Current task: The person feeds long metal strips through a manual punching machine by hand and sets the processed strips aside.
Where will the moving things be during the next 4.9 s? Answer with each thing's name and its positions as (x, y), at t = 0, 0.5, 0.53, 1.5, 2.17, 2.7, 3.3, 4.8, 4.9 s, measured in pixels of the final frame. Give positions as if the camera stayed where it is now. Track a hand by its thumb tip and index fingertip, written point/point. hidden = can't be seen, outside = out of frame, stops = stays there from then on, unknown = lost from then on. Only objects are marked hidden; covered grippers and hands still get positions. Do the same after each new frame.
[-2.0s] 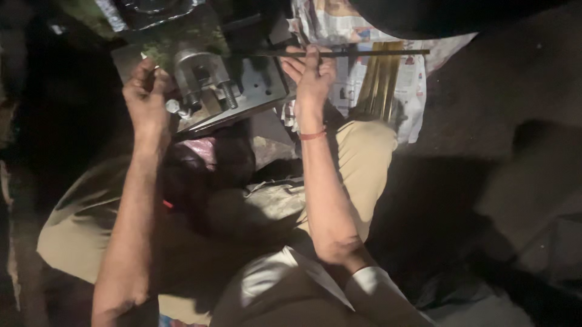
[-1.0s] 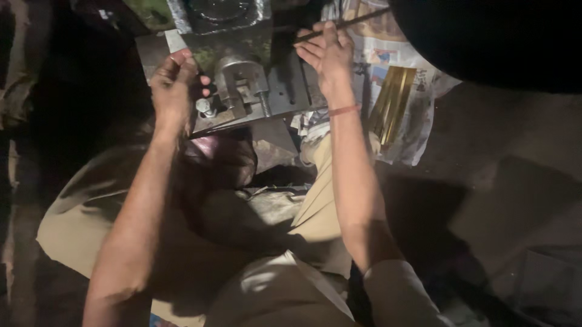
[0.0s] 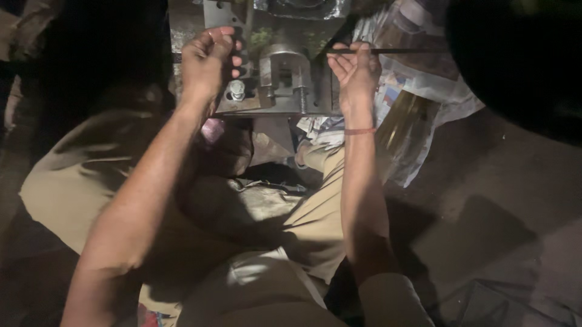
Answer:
right hand: (367, 44)/(354, 45) (366, 42)/(353, 44) (365, 42)/(352, 44) (368, 48)/(361, 41) (367, 50)/(359, 50) (366, 58)/(363, 44) (373, 46)/(362, 42) (365, 53)/(354, 44) (341, 61)/(343, 48)

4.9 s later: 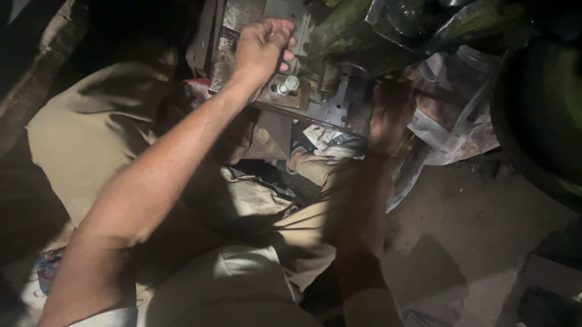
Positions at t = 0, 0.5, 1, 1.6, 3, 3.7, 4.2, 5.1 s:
left hand: (286, 30)/(291, 28) (285, 31)/(291, 27) (293, 34)/(296, 38) (302, 44)/(298, 53) (295, 41)/(292, 46) (294, 42)/(290, 46) (291, 40)/(288, 43) (294, 42)/(296, 46)
right hand: (383, 87)/(388, 76) (403, 85)/(402, 73) (397, 84)/(399, 75) (403, 81)/(398, 72) (410, 84)/(405, 70) (410, 81)/(401, 70) (392, 93)/(391, 80) (385, 86)/(382, 75)

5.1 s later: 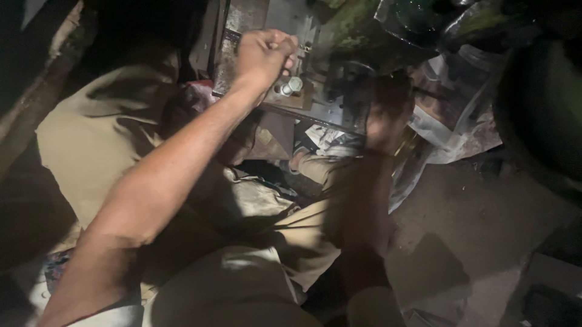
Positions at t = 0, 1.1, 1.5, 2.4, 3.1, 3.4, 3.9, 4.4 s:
long thin brass strip: (418, 90) (418, 88) (417, 89) (420, 92) (420, 89) (305, 45) stops
right hand: (387, 84)/(384, 74) (395, 82)/(399, 73) (397, 82)/(397, 70) (406, 90)/(399, 81) (396, 87)/(391, 77) (403, 85)/(397, 77) (406, 84)/(401, 75) (406, 85)/(399, 72)

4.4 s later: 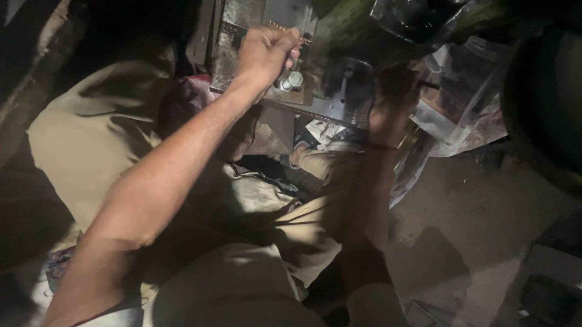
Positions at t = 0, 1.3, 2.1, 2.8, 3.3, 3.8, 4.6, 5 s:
left hand: (298, 31)/(301, 46) (292, 35)/(294, 56) (292, 36)/(297, 50) (292, 28)/(298, 46) (297, 36)/(300, 51) (293, 35)/(299, 48) (297, 35)/(297, 58) (296, 32)/(300, 48)
right hand: (406, 80)/(399, 67) (399, 79)/(399, 73) (389, 77)/(389, 73) (405, 82)/(399, 75) (422, 82)/(404, 77) (378, 84)/(384, 79) (398, 84)/(400, 74) (412, 76)/(403, 66)

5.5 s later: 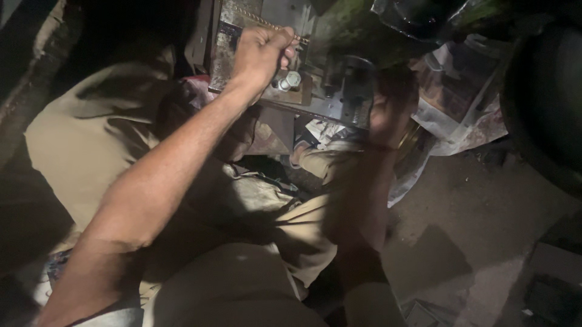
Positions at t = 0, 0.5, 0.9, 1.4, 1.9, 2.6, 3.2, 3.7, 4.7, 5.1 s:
right hand: (389, 76)/(392, 68) (398, 76)/(399, 73) (401, 73)/(402, 64) (391, 74)/(394, 65) (377, 83)/(379, 75) (390, 71)/(394, 59) (387, 80)/(388, 59) (391, 75)/(393, 64) (393, 73)/(393, 59) (397, 70)/(389, 64)

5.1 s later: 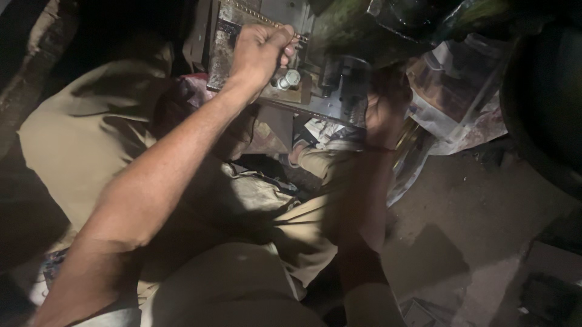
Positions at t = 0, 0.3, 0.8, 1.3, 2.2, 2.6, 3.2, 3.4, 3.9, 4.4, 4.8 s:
right hand: (397, 69)/(389, 62) (394, 69)/(390, 59) (396, 69)/(391, 55) (391, 71)/(387, 59) (388, 66)/(386, 51) (387, 65)/(386, 51) (380, 66)/(373, 60) (375, 74)/(375, 57) (382, 69)/(381, 56) (376, 71)/(381, 52) (379, 68)/(376, 65)

